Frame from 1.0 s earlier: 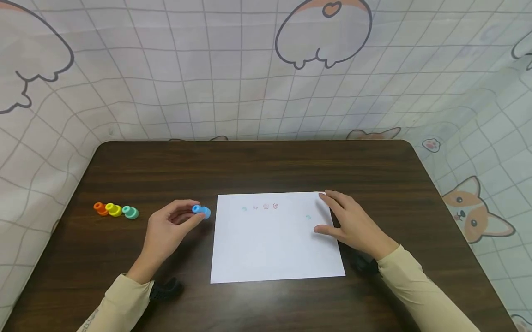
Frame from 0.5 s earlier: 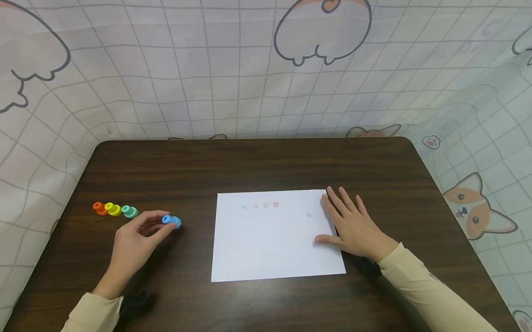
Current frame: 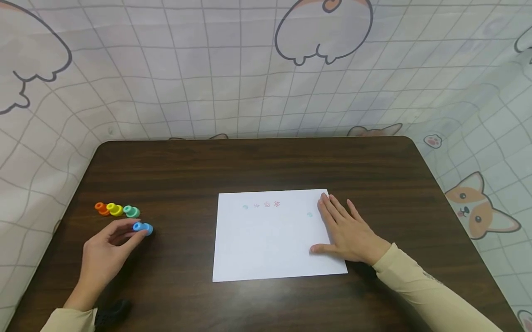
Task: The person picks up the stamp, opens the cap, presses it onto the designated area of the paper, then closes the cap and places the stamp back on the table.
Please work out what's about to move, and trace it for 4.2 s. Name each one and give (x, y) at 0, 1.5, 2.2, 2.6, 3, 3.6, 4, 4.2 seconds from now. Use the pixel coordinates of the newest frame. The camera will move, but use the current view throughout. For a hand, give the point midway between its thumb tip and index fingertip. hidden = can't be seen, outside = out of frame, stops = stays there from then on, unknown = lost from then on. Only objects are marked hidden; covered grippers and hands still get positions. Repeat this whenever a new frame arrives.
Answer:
blue stamp: (143, 228) (104, 231) (99, 229) stops
left hand: (148, 224) (110, 227) (104, 225) (103, 220) (113, 211) (131, 205) (139, 204) (140, 204)

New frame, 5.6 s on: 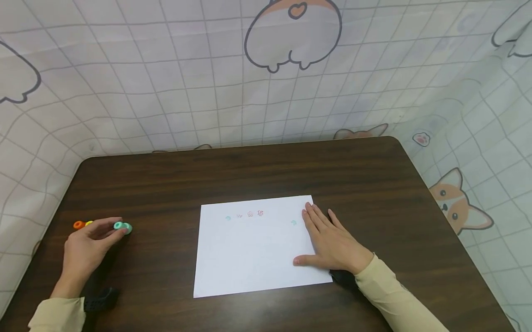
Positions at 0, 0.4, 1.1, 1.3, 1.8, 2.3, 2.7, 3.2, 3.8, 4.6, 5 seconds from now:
mint green stamp: (122, 227) (125, 223) (143, 216) (151, 214) (176, 208) (202, 196) (216, 192) (226, 193) (233, 196) (240, 200) (252, 207)
mint green stamp cap: (128, 230) (131, 225) (150, 218) (157, 217) (183, 210) (210, 198) (224, 194) (234, 196) (241, 199) (248, 202) (260, 210)
left hand: (129, 222) (131, 217) (149, 211) (156, 210) (180, 205) (205, 194) (218, 189) (228, 191) (233, 193) (239, 196) (251, 204)

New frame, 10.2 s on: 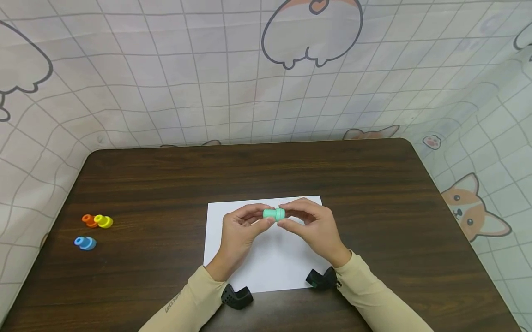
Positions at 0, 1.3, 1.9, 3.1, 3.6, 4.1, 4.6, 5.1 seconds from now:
mint green stamp cap: (282, 215) (282, 216) (284, 213) (299, 198) (303, 195) (311, 192) (313, 191) (316, 190)
right hand: (280, 215) (280, 218) (282, 215) (296, 199) (301, 196) (307, 192) (309, 190) (312, 188)

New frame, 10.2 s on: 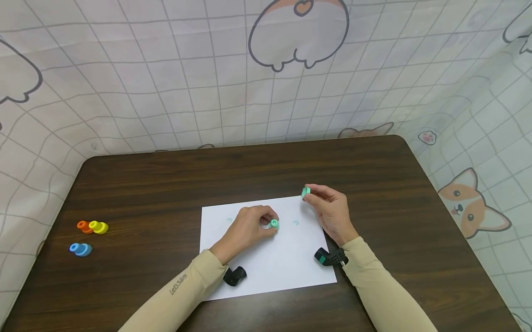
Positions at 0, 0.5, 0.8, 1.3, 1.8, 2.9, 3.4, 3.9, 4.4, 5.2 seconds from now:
mint green stamp: (274, 224) (275, 224) (275, 223) (276, 225) (274, 221) (257, 208) (252, 207) (252, 207) (256, 208) (262, 213)
mint green stamp cap: (306, 192) (306, 191) (306, 191) (307, 192) (307, 193) (306, 194) (306, 194) (303, 194) (289, 204) (278, 214)
left hand: (276, 223) (276, 223) (276, 223) (278, 224) (276, 220) (258, 208) (254, 207) (254, 206) (256, 206) (263, 212)
right hand: (303, 190) (303, 190) (302, 190) (303, 191) (302, 191) (302, 193) (302, 193) (299, 195) (286, 205) (276, 215)

